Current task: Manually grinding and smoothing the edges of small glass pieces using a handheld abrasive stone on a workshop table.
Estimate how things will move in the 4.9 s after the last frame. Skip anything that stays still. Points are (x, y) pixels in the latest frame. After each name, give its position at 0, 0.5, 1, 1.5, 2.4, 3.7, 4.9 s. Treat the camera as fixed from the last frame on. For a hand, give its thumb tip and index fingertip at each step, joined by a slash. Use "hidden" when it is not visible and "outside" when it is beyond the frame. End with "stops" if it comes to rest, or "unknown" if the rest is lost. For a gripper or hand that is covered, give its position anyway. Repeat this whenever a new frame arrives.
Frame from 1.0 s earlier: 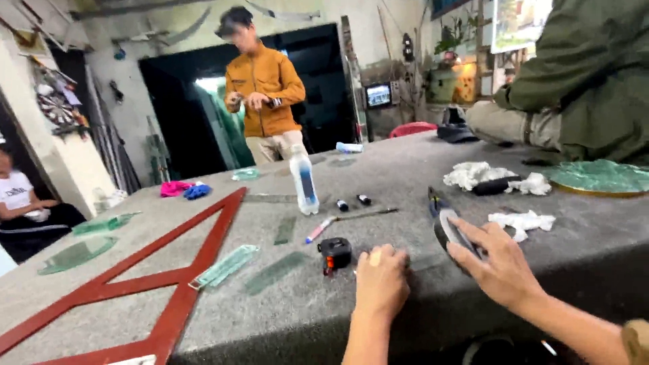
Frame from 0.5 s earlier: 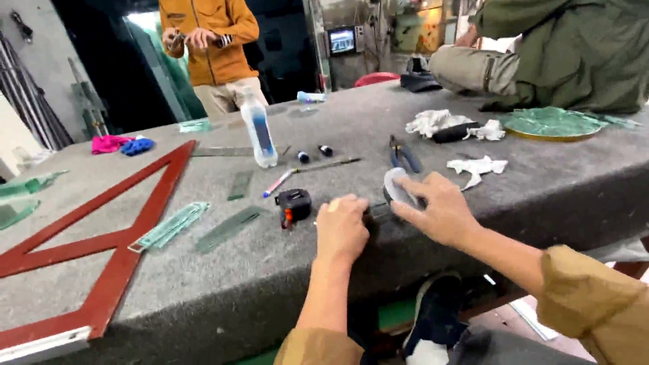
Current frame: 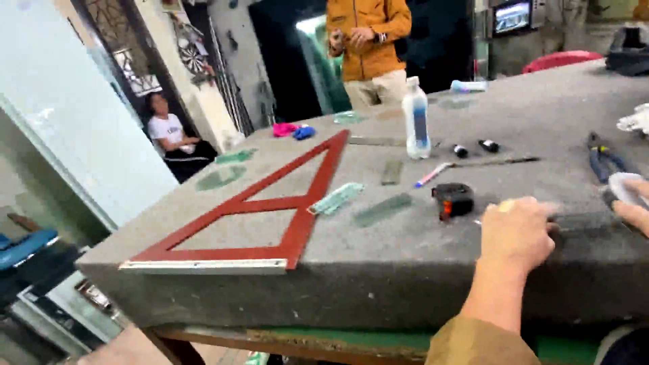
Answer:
grey abrasive stone: (627, 190) (647, 193) outside outside (579, 257) (608, 186) (613, 254)
small clear glass strip: (573, 221) (567, 218) (557, 212) (521, 179) (545, 191) (552, 203) (556, 233)
left hand: (544, 234)/(559, 223) (530, 224)/(539, 224) (544, 209)/(542, 215) (512, 187)/(526, 198) (531, 197)/(545, 213) (543, 201)/(555, 214) (553, 220)/(563, 221)
right hand: (544, 223)/(549, 195) (639, 209)/outside outside (645, 237)/outside (583, 307)/(553, 243) (594, 222)/(600, 171) (604, 289)/(595, 229)

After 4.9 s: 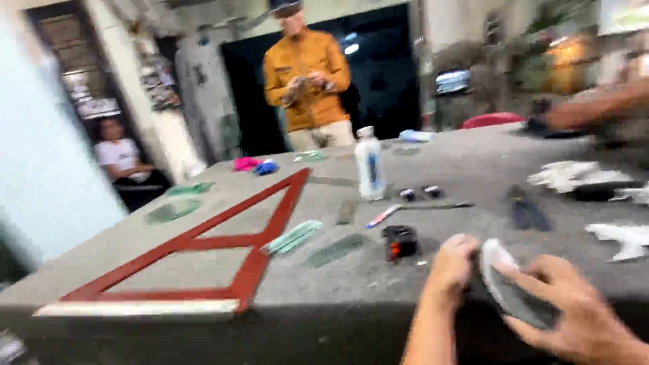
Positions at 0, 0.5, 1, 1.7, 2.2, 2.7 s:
grey abrasive stone: (512, 286) (533, 206) (479, 286) (559, 237) (518, 270) (524, 260)
small clear glass strip: (475, 269) (490, 270) (474, 225) (464, 233) (463, 234) (456, 237)
left hand: (472, 257)/(479, 258) (482, 255)/(484, 261) (471, 234)/(472, 249) (478, 235)/(468, 237) (471, 234)/(461, 243) (474, 239)/(460, 245)
right hand: (508, 317)/(498, 265) (520, 235)/(528, 201) (479, 330)/(468, 271) (552, 262)/(561, 215) (513, 305)/(504, 254) (520, 299)/(522, 248)

